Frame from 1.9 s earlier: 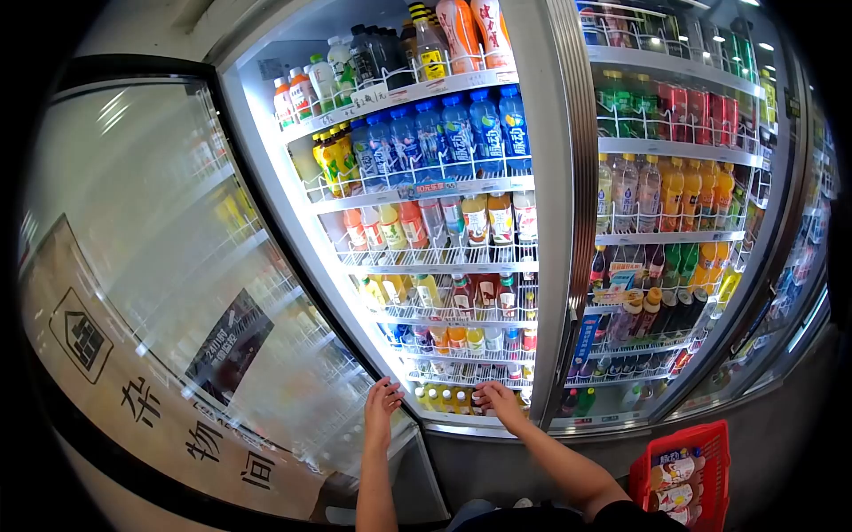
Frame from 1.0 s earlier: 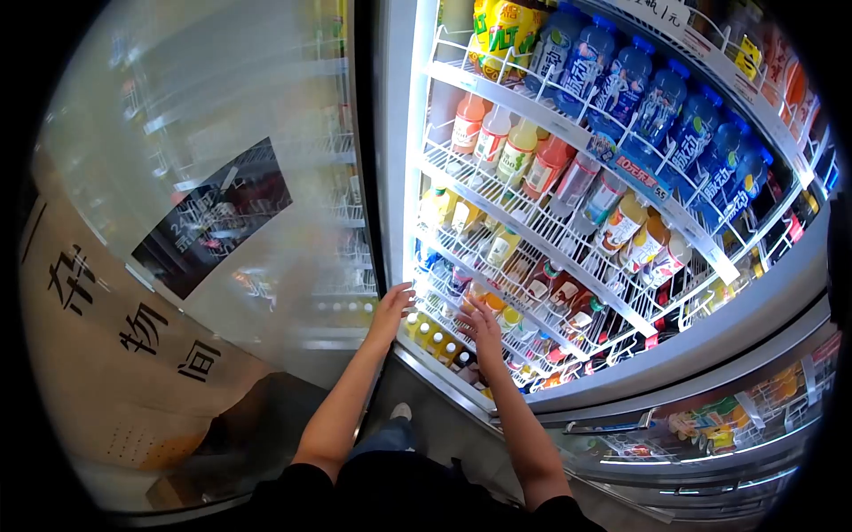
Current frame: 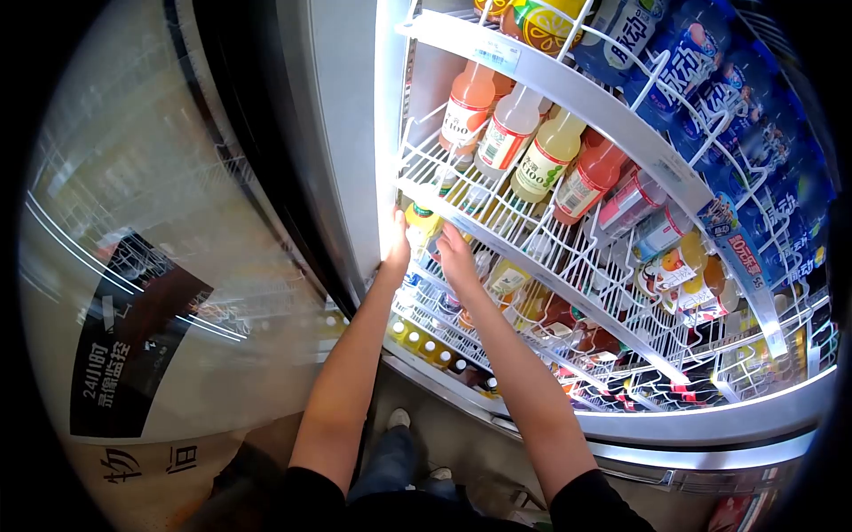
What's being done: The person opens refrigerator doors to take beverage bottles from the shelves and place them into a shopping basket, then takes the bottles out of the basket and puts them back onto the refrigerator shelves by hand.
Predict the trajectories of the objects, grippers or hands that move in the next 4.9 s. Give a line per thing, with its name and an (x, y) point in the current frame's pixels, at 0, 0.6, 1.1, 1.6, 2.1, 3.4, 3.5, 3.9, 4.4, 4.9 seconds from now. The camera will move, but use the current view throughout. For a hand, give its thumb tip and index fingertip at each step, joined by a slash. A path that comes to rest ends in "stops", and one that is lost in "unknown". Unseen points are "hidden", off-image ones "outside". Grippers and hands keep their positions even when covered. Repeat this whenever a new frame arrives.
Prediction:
pale yellow tea bottle with green neck: (421, 223) (425, 221) (429, 254) (441, 302) (473, 376) (508, 526) (506, 531) outside outside outside
left hand: (403, 214)/(399, 206) (407, 223)/(412, 213) (419, 272)/(410, 255) (433, 312)/(430, 284) (469, 384)/(467, 348) outside/(513, 529) outside outside outside outside
right hand: (438, 238)/(441, 222) (430, 252)/(432, 222) (438, 278)/(446, 249) (454, 334)/(470, 300) (475, 412)/(508, 365) outside outside outside outside outside

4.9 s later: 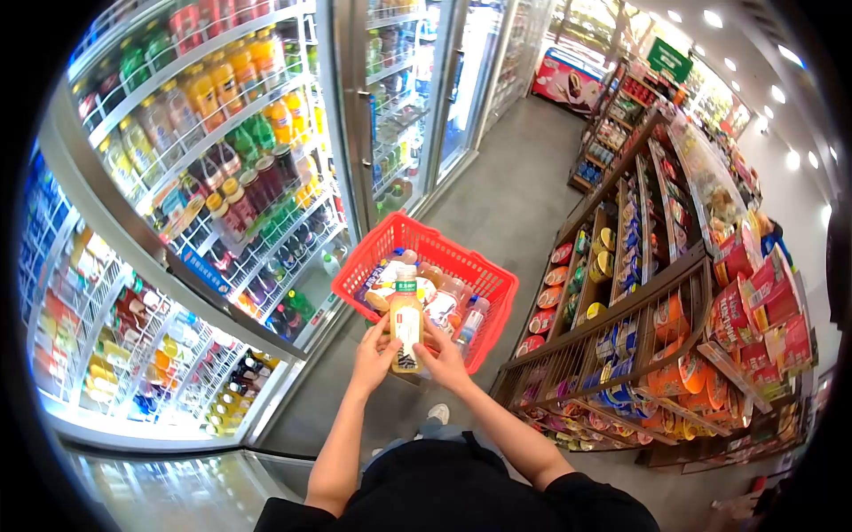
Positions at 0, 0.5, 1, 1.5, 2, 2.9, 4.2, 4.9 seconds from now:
glass refrigerator door: (173, 489) (173, 489) (173, 489) (173, 489) (173, 489) (173, 489) (61, 347) (94, 451)
pale yellow tea bottle with green neck: (406, 326) (472, 318) stops
left hand: (398, 342)/(388, 316) (467, 324)/(467, 304) (463, 322)/(466, 306) (418, 299)/(422, 292) (326, 337)/(329, 328) (231, 424)/(229, 414) (150, 292)/(165, 313) (199, 438)/(225, 452)
right hand: (417, 348)/(426, 316) (481, 326)/(491, 304) (471, 327)/(488, 310) (441, 301)/(449, 283) (371, 309)/(363, 296) (267, 343)/(258, 336) (216, 323)/(210, 322) (240, 373)/(231, 374)

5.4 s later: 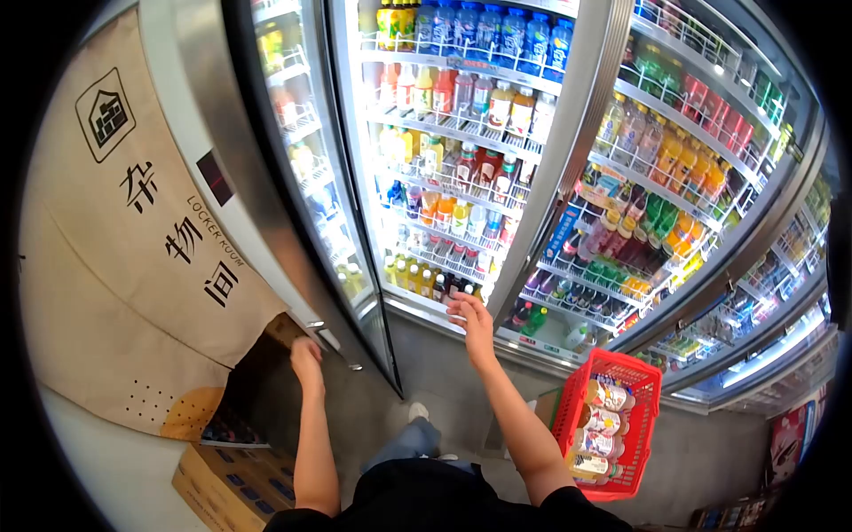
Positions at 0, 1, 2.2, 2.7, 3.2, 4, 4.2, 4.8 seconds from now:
glass refrigerator door: (309, 186) (251, 210) stops
left hand: (306, 342)/(316, 351) (383, 226)/(390, 230) (446, 166)/(451, 163) (456, 158)/(458, 163) (461, 168)/(459, 160) (466, 167)/(463, 152) (464, 169)/(462, 152) (451, 163)/(450, 159)
right hand: (464, 303)/(455, 296) (436, 233)/(429, 231) (483, 176)/(483, 175) (466, 175)/(477, 168) (470, 176)/(478, 166) (472, 175)/(474, 167) (472, 173)/(473, 160) (450, 181)/(462, 170)

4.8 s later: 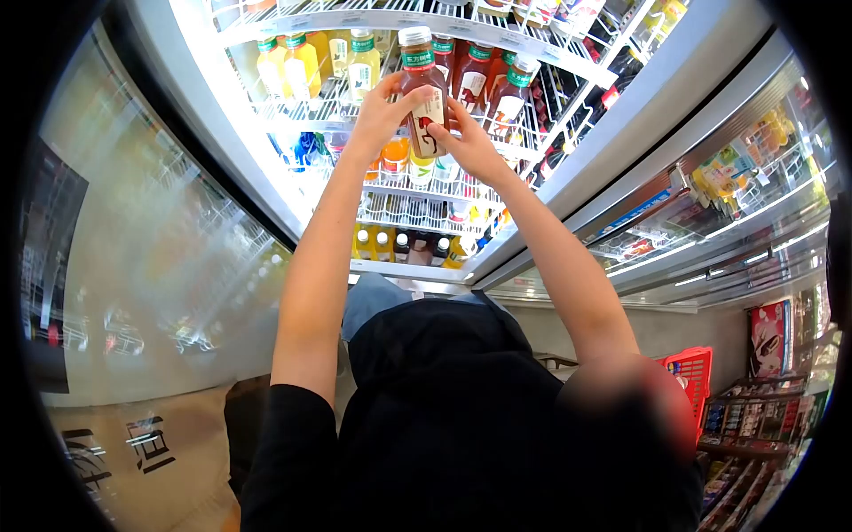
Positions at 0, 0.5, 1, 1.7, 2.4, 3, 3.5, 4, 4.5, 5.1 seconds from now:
glass refrigerator door: (140, 259) (140, 259) (140, 259) (140, 259) (140, 259) (140, 259) (140, 259) (140, 259) (140, 259) outside
reddish-brown tea bottle with green neck: (425, 104) (442, 153) (478, 213) (586, 373) (688, 409) (687, 400) (683, 405) stops
left hand: (427, 90)/(415, 77) (419, 131)/(420, 120) (488, 236)/(461, 177) (582, 423)/(584, 377) (693, 432)/(700, 406) (696, 406)/(695, 395) (693, 410)/(693, 397) (699, 340)/(698, 332) (645, 224)/(627, 207) (674, 170)/(658, 200)
right hand: (428, 128)/(442, 97) (449, 183)/(459, 151) (496, 248)/(494, 212) (594, 430)/(618, 390) (689, 438)/(696, 421) (695, 419)/(687, 417) (695, 421)/(687, 427) (715, 374)/(706, 373) (693, 280)/(678, 265) (690, 290)/(674, 279)

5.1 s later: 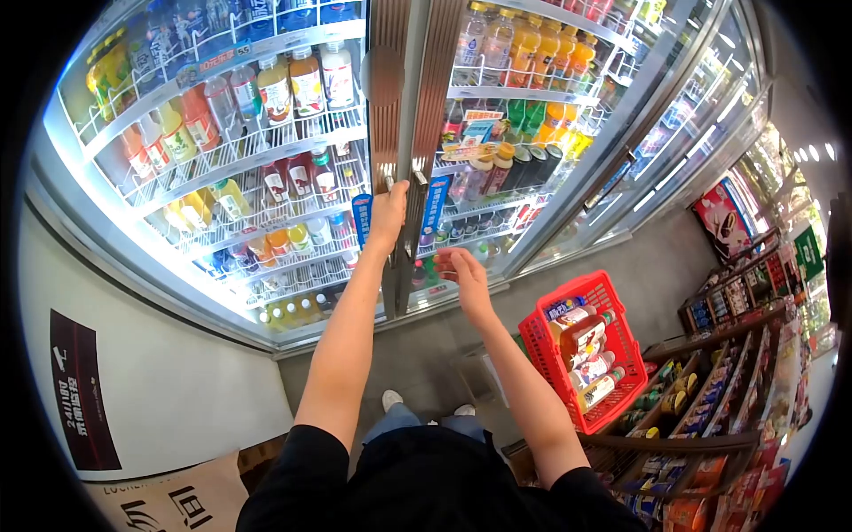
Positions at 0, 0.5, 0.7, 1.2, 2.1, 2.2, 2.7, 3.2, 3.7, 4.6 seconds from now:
glass refrigerator door: (246, 173) (252, 196) (257, 234) (268, 389) (201, 436) stops
left hand: (402, 182)/(397, 210) (406, 224)/(405, 263) (405, 269)/(408, 310) (383, 455)/(397, 460) (362, 424)/(359, 405) (364, 424)/(362, 405) (313, 447)/(306, 430) (303, 301)/(312, 295) (278, 292)/(285, 287) (319, 183)/(317, 177)
right hand: (455, 253)/(440, 251) (477, 267)/(458, 266) (483, 289)/(463, 288) (469, 374)/(448, 375) (431, 431)/(415, 426) (429, 424)/(412, 419) (383, 364)/(367, 361) (382, 304)/(370, 305) (333, 241)/(333, 229) (336, 180)/(330, 171)

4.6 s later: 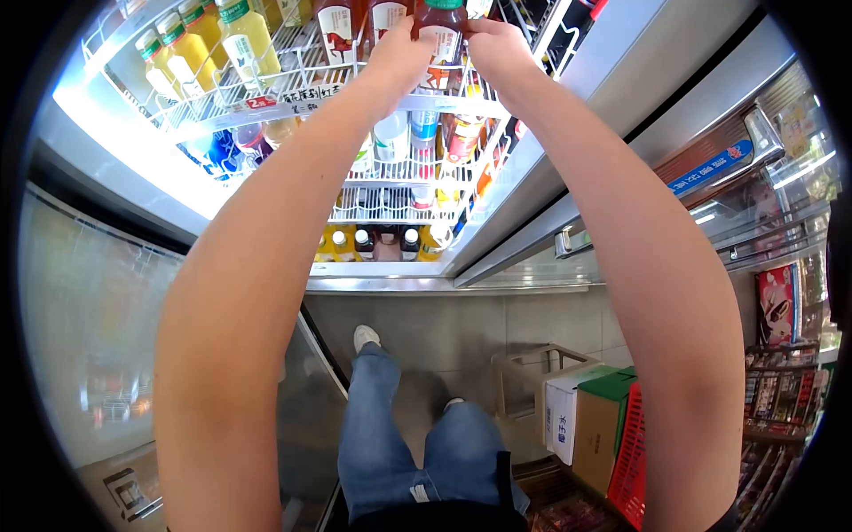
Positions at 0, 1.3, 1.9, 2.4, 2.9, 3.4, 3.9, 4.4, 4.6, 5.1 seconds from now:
dark brown tea bottle with green neck: (439, 37) (629, 528) (645, 495) (675, 486) (700, 469) (695, 454) stops
right hand: (471, 44)/(458, 28) outside/(749, 479) outside/(715, 490) (688, 527)/(709, 492) (713, 498)/(712, 483) (705, 479)/(701, 472) (743, 485)/(741, 480) (768, 450)/(763, 442) (778, 422)/(771, 412) (782, 350)/(769, 339)

